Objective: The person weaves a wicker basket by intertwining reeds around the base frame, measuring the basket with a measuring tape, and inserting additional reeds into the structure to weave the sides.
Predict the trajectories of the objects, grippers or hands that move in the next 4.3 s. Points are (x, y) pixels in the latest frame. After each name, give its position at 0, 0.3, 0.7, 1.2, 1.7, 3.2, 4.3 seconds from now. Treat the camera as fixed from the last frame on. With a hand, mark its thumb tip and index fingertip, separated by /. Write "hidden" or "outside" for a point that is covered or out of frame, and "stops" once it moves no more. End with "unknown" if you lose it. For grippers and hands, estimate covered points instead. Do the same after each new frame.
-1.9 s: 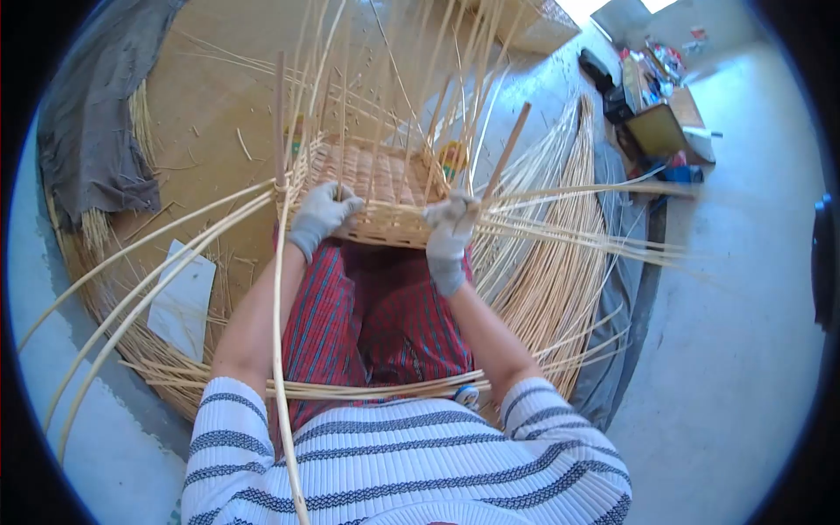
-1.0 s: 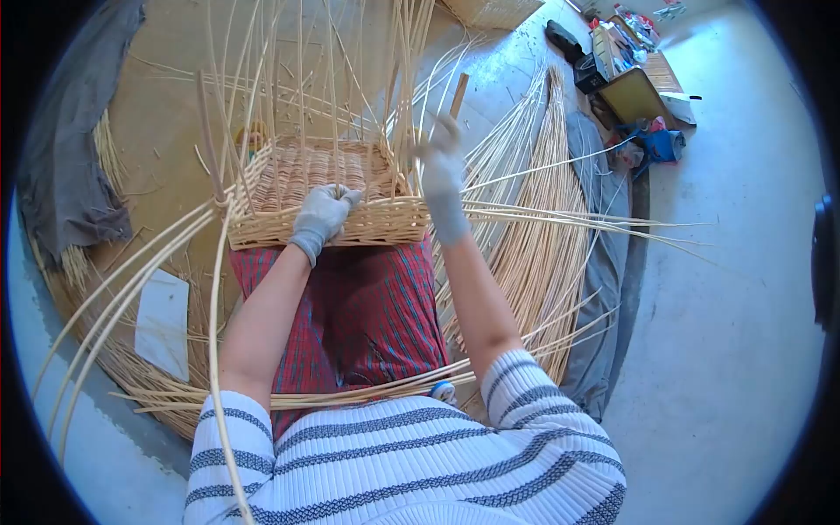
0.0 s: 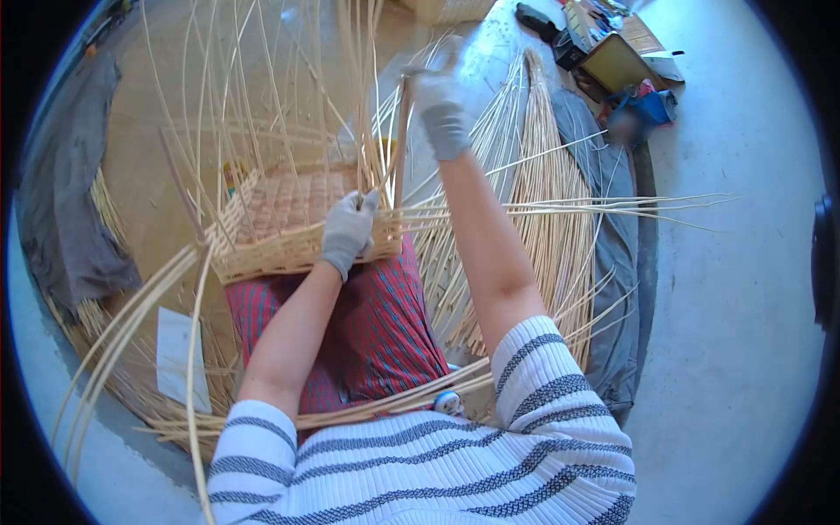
left hand: (374, 192)/(369, 211) (375, 210)/(366, 194) (394, 235)/(391, 187) (296, 183)/(305, 175) (291, 263)/(291, 242) (225, 276)/(223, 270) (256, 238)/(251, 235)
right hand: (421, 88)/(419, 67) (486, 166)/(487, 162) (433, 206)/(436, 181) (376, 210)/(405, 190) (393, 185)/(414, 178) (294, 232)/(274, 246) (257, 241)/(279, 225)

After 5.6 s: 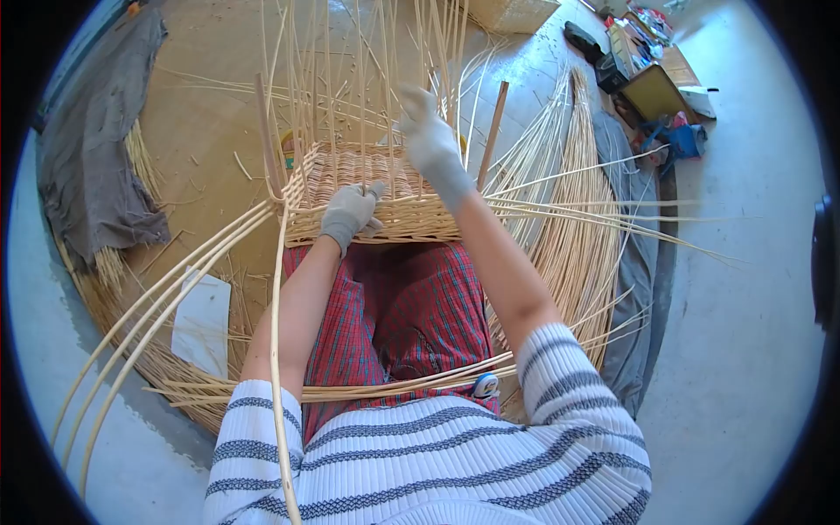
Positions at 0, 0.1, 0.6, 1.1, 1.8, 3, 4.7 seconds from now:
wicker basket with protruding reeds: (374, 197) (371, 194) (381, 196) (380, 195) (370, 201) (343, 189) (350, 192)
left hand: (382, 187)/(375, 202) (376, 181)/(372, 200) (387, 165)/(366, 154) (432, 183)/(425, 193) (250, 237)/(250, 236) (253, 238)/(256, 221) (307, 219)/(283, 195)
right hand: (408, 133)/(412, 106) (380, 103)/(380, 77) (463, 185)/(458, 181) (456, 114)/(464, 87) (377, 260)/(370, 248) (288, 336)/(294, 314) (332, 294)/(329, 297)

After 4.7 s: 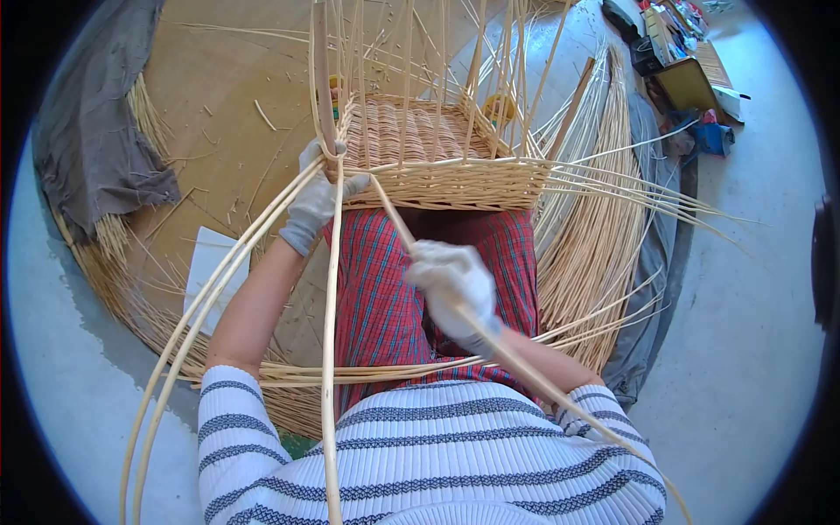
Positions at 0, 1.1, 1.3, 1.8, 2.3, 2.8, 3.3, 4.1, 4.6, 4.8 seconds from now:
wicker basket with protruding reeds: (436, 155) (435, 151) (431, 150) (435, 158) (427, 154) (436, 158) (442, 161) (457, 169) stops
left hand: (370, 179)/(339, 148) (363, 169)/(331, 146) (348, 209)/(319, 188) (362, 177)/(361, 131) (417, 151)/(408, 161) (423, 147)/(404, 148) (475, 155)/(463, 158) (491, 141)/(463, 121) (524, 159)/(516, 167) (522, 152)/(515, 162)
right hand: (416, 273)/(416, 277) outside (424, 54)/(435, 24) (531, 149)/(532, 134) (463, 82)/(462, 66) (546, 162)/(534, 162) (553, 169)/(566, 167) (596, 172)/(591, 165) (608, 146)/(621, 136) (603, 44)/(622, 25)

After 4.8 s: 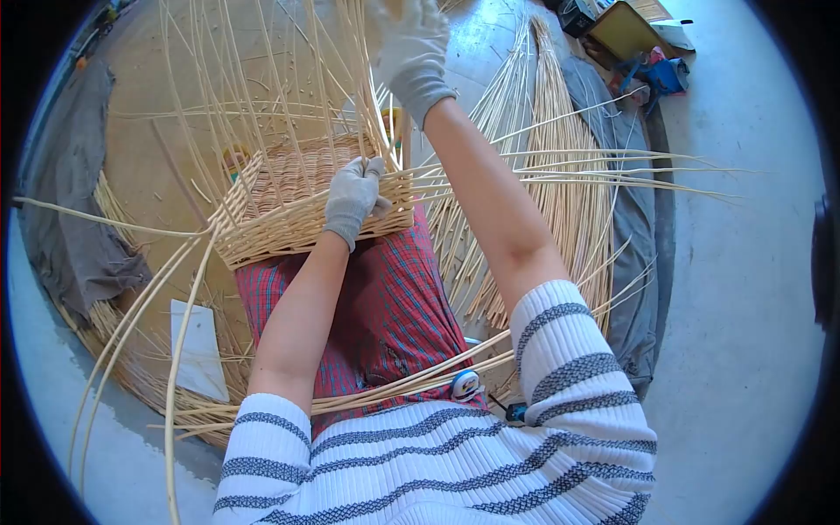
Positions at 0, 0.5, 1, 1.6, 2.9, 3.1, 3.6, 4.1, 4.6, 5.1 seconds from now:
wicker basket with protruding reeds: (312, 201) (317, 201) (302, 209) (269, 212) (277, 206) (284, 209) (301, 198) (296, 204) (312, 206) (312, 205)
left hand: (382, 162)/(381, 175) (242, 264)/(223, 250) (238, 227)/(229, 218) (224, 263)/(208, 245) (258, 208)/(258, 209) (253, 215)/(249, 199) (311, 187)/(309, 195) (310, 188)/(308, 192) (358, 176)/(357, 180) (361, 171)/(357, 182)
right hand: (392, 14)/outside (244, 292)/(245, 237) (194, 196)/(185, 182) (336, 177)/(334, 176) (240, 91)/(233, 81) (377, 153)/(366, 148) (359, 137)/(365, 125) (412, 162)/(408, 154) (441, 165)/(453, 164) (451, 127)/(459, 113)

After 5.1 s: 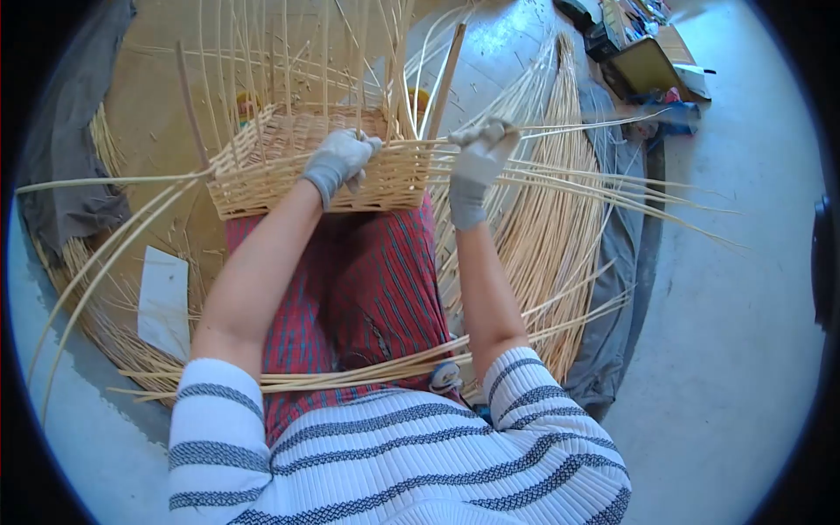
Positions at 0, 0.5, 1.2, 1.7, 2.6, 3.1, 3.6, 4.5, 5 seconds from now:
wicker basket with protruding reeds: (322, 164) (313, 168) (330, 164) (311, 166) (306, 158) (293, 159) (296, 159) (304, 161) (307, 162)
left hand: (378, 140)/(370, 152) (403, 121)/(385, 73) (358, 202)/(362, 178) (202, 226)/(193, 203) (210, 147)/(219, 128) (248, 177)/(227, 166) (244, 160)/(230, 164) (284, 145)/(281, 165) (292, 158)/(286, 162)
right hand: (483, 114)/(493, 103) (486, 139)/(470, 144) (485, 141)/(484, 135) (162, 352)/(145, 323) (326, 141)/(317, 138) (322, 147)/(321, 142) (225, 60)/(219, 27) (294, 86)/(292, 47) (426, 138)/(439, 124)

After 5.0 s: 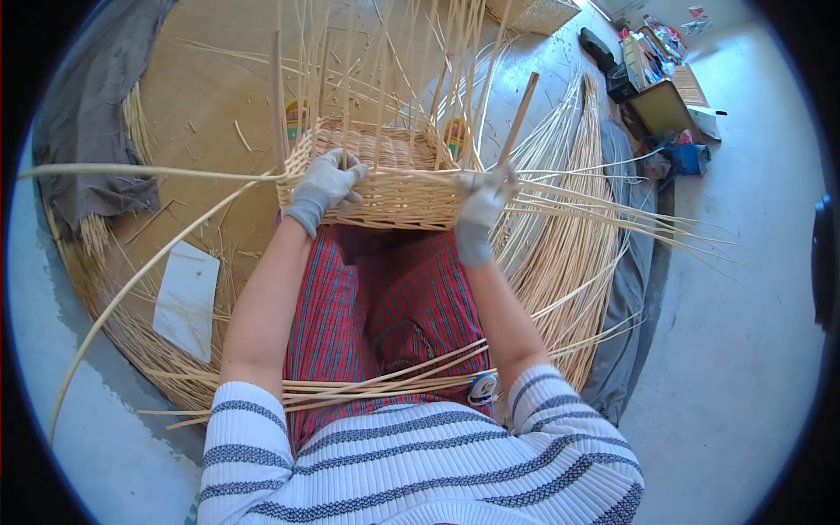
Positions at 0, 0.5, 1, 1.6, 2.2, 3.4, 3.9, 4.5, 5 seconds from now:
wicker basket with protruding reeds: (381, 177) (391, 179) (400, 183) (401, 185) (396, 186) (380, 181) (394, 181) (391, 179) (368, 159)
left hand: (363, 171)/(355, 174) (426, 162)/(415, 174) (429, 165)/(420, 161) (467, 162)/(460, 172) (480, 196)/(485, 163) (164, 203)/(173, 198) (259, 186)/(264, 171) (278, 194)/(278, 182) (260, 169)/(267, 166)
right hand: (494, 171)/(505, 160) (478, 130)/(480, 113) (540, 181)/(545, 175) (578, 99)/(585, 92) (473, 179)/(485, 155) (503, 141)/(533, 132) (207, 194)/(226, 190) (234, 225)/(246, 225) (106, 176)/(107, 160)

